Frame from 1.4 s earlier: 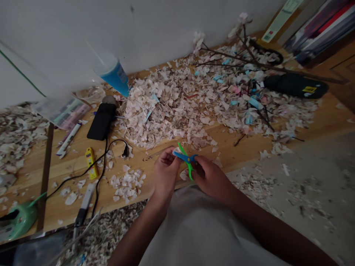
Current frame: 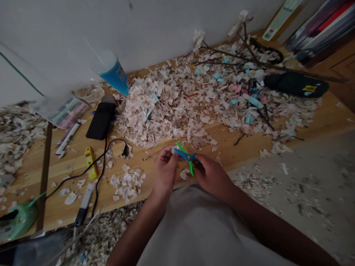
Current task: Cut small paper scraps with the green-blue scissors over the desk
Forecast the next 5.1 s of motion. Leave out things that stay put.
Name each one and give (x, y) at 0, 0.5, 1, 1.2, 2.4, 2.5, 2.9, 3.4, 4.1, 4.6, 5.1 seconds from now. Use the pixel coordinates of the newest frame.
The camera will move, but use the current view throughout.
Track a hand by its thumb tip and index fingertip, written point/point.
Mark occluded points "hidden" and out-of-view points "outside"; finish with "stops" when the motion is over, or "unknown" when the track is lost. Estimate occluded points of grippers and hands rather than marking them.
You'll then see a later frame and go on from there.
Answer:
green-blue scissors: (189, 157) (188, 158) (189, 159) (189, 158) (192, 158) (191, 158) (192, 157) (193, 157) (193, 157) (197, 153) (198, 155)
small pale paper scrap: (174, 150) (173, 151) (173, 152) (174, 153) (178, 155) (178, 156) (179, 157) (179, 157) (178, 158) (175, 156) (178, 158)
left hand: (178, 150)/(177, 149) (177, 151)/(177, 150) (179, 151)/(177, 152) (179, 151)/(177, 151) (180, 153)/(178, 152) (180, 153)/(178, 152) (181, 153)/(178, 152) (182, 153)/(178, 153) (182, 154)/(178, 153) (178, 154)/(177, 156) (182, 157)/(179, 157)
right hand: (195, 168)/(191, 162) (196, 168)/(191, 163) (197, 168)/(193, 164) (198, 168)/(193, 164) (201, 166)/(197, 163) (201, 166)/(197, 164) (202, 165)/(199, 164) (203, 165)/(200, 162) (203, 164)/(201, 163) (204, 161)/(202, 161) (202, 166)/(201, 160)

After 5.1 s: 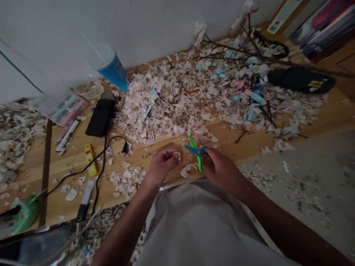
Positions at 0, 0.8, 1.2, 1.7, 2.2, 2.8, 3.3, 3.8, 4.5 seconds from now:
green-blue scissors: (198, 152) (191, 158) (191, 158) (192, 158) (193, 155) (202, 156) (188, 170) (194, 156) (191, 147)
left hand: (181, 154)/(179, 155) (180, 156)/(179, 154) (182, 154)/(182, 156) (180, 157)/(181, 154) (182, 154)/(180, 155) (153, 158)/(155, 156) (168, 184)/(169, 174) (187, 173)/(187, 166) (182, 156)/(183, 152)
right hand: (202, 163)/(202, 158) (198, 168)/(198, 163) (199, 168)/(198, 164) (201, 168)/(200, 165) (200, 163)/(198, 164) (205, 164)/(201, 155) (199, 167)/(184, 162) (199, 161)/(194, 153) (185, 160)/(186, 148)

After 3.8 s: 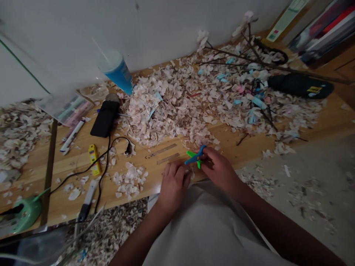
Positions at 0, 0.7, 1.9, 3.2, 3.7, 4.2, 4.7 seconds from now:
green-blue scissors: (197, 157) (194, 148) (199, 142) (199, 145) (196, 164) (191, 161) (190, 161)
curved pale paper scrap: (191, 174) (191, 174) (188, 159) (187, 156) (177, 154) stops
left hand: (190, 174)/(189, 167) (185, 157)/(186, 153) (187, 164)/(190, 151) (189, 155)/(188, 160) (180, 152)/(179, 154) stops
right hand: (201, 163)/(197, 154) (188, 161)/(189, 149) (190, 154)/(194, 144) (192, 156)/(195, 147) (198, 177)/(196, 171) (196, 175)/(196, 174) (196, 172)/(195, 173)

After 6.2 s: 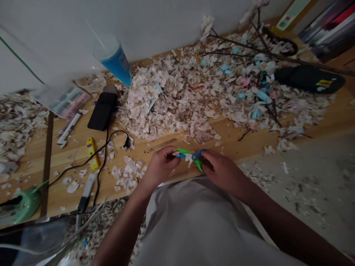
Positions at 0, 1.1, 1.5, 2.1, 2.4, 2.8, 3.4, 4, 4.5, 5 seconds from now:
green-blue scissors: (194, 157) (192, 156) (191, 155) (191, 155) (191, 155) (190, 155) (191, 156) (200, 151) (193, 159) (192, 158)
left hand: (181, 158)/(182, 156) (183, 154)/(182, 154) (182, 156)/(182, 151) (184, 151)/(182, 153) (185, 153)/(182, 152) (184, 153)/(182, 152) (180, 155)/(182, 153) (184, 153)/(182, 155) (184, 155)/(185, 159) (183, 156)/(184, 156)
right hand: (203, 164)/(200, 162) (201, 164)/(199, 163) (199, 163)/(195, 161) (198, 164)/(194, 161) (198, 164)/(196, 163) (198, 164)/(195, 162) (198, 164)/(195, 161) (201, 163)/(200, 155) (199, 169)/(198, 166) (199, 169)/(197, 165)

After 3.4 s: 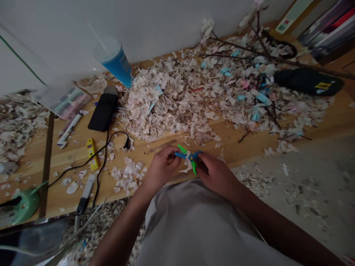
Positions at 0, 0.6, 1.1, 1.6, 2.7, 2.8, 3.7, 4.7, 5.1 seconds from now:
green-blue scissors: (191, 157) (200, 152) (193, 160) (192, 159) (196, 153) (193, 158) stops
left hand: (180, 157)/(182, 155) (184, 154)/(182, 156) (184, 157)/(185, 160) (184, 157)/(184, 158) (188, 158)/(187, 161) (186, 157)/(186, 160) (185, 157)/(181, 154) (185, 157)/(182, 157) (185, 156)/(182, 157)
right hand: (198, 166)/(195, 163) (201, 164)/(201, 157) (199, 171)/(198, 168) (199, 170)/(197, 166) (196, 166)/(195, 158) (196, 170)/(195, 164) (198, 173)/(196, 168) (197, 174)/(196, 171) (199, 171)/(198, 170)

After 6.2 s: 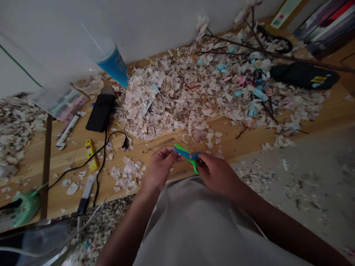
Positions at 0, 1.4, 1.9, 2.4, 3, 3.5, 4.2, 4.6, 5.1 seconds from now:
green-blue scissors: (190, 156) (239, 133) (210, 138) (217, 142) (225, 147) (217, 150) (246, 161) (243, 170) (226, 157)
curved pale paper scrap: (178, 155) (135, 156) hidden hidden hidden hidden hidden hidden hidden
left hand: (179, 151)/(179, 152) (134, 156)/(135, 154) (171, 171)/(172, 163) (196, 190)/(204, 183) (203, 168)/(208, 159) (200, 164)/(203, 156) (213, 169)/(218, 158) (206, 176)/(212, 165) (205, 180)/(212, 172)
right hand: (199, 165)/(196, 165) (219, 146)/(222, 141) (210, 144)/(213, 137) unknown

